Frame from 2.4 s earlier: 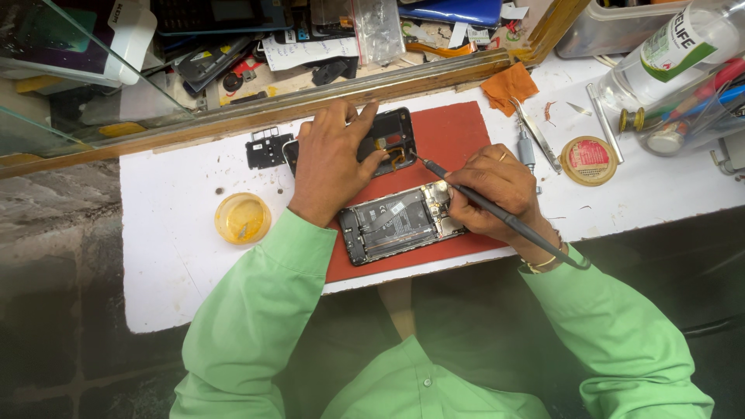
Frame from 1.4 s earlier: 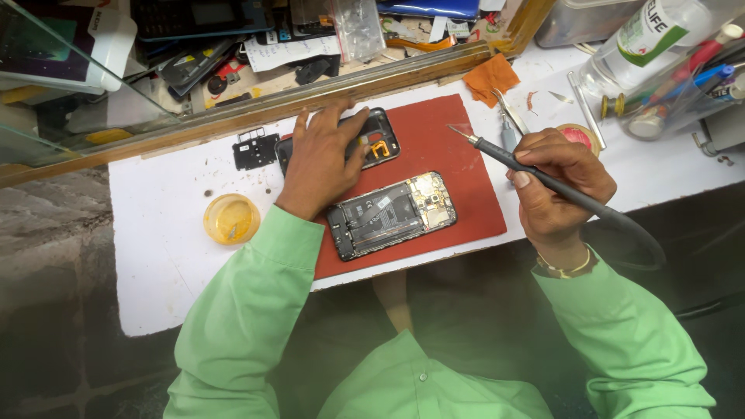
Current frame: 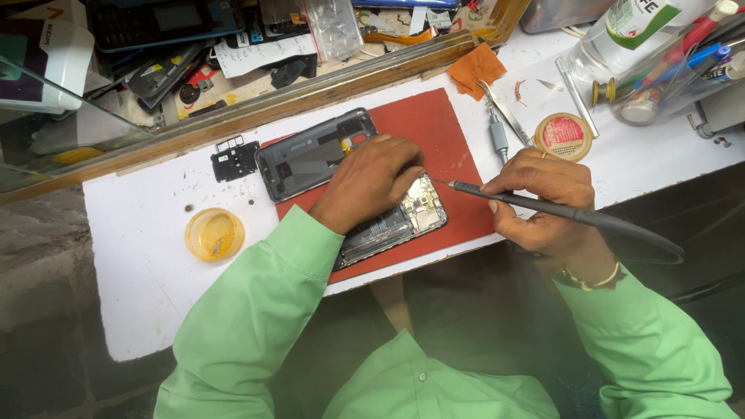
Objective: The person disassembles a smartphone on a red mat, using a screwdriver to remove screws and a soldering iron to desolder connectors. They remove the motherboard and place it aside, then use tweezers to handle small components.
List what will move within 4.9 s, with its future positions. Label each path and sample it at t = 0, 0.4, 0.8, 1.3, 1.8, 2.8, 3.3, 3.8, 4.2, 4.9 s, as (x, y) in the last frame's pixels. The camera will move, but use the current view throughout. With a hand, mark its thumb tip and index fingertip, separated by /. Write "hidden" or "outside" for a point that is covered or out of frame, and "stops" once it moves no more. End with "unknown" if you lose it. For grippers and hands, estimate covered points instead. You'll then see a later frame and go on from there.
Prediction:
soldering iron with dark handle: (533, 204) (526, 204) (524, 203) (529, 202) (549, 196) (575, 202) (577, 203) (574, 204) (538, 200) (520, 207)
left hand: (419, 171)/(414, 164) (418, 173)/(412, 167) (418, 174)/(412, 167) (417, 174)/(411, 166) (406, 187)/(406, 180) (398, 209)/(404, 202) (391, 201)/(403, 205) (392, 205)/(400, 200) (408, 174)/(408, 152) (416, 169)/(411, 163)
right hand: (494, 198)/(491, 186) (488, 200)/(485, 189) (485, 198)/(482, 186) (492, 196)/(489, 184) (516, 187)/(515, 171) (539, 191)/(542, 174) (538, 192)/(544, 175) (536, 196)/(539, 177) (500, 193)/(497, 181) (481, 202)/(479, 188)

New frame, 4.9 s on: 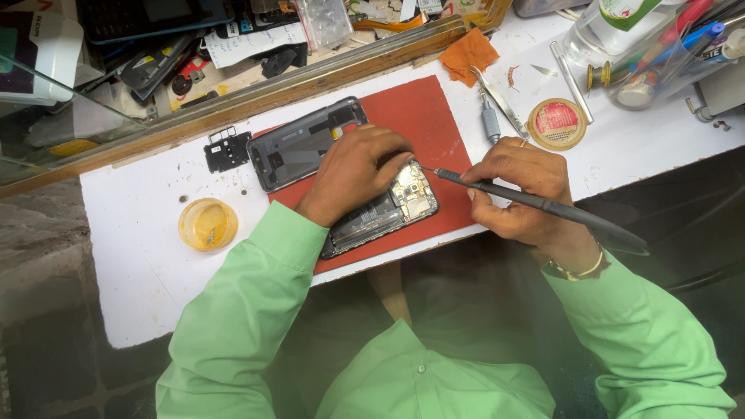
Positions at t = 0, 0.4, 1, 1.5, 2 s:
soldering iron with dark handle: (512, 194) (512, 195) (508, 196) (513, 196) (570, 156)
left hand: (409, 158)/(405, 153) (409, 159)/(405, 153) (409, 158)/(404, 153) (409, 156)/(404, 152) (394, 138)/(392, 132)
right hand: (474, 190)/(472, 176) (472, 190)/(470, 178) (471, 190)/(467, 179) (476, 188)/(472, 178) (537, 150)/(544, 136)

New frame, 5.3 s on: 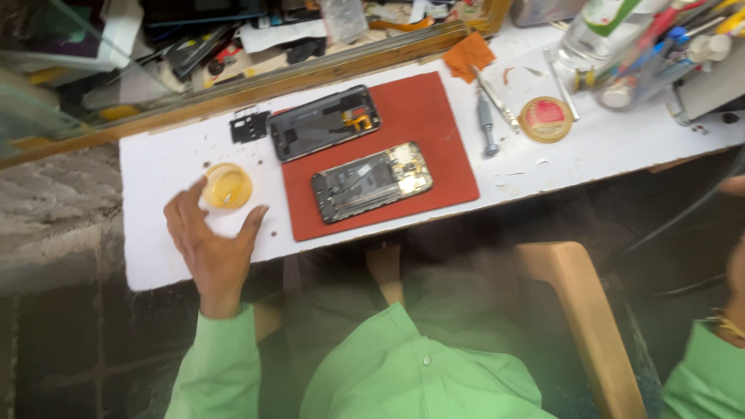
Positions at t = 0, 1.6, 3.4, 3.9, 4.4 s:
round yellow flux tub: (226, 187) (186, 188) stops
left hand: (265, 212)/(206, 182) (382, 138)/(379, 142) unknown
right hand: (733, 180)/(721, 183) (477, 239)/(474, 229) stops

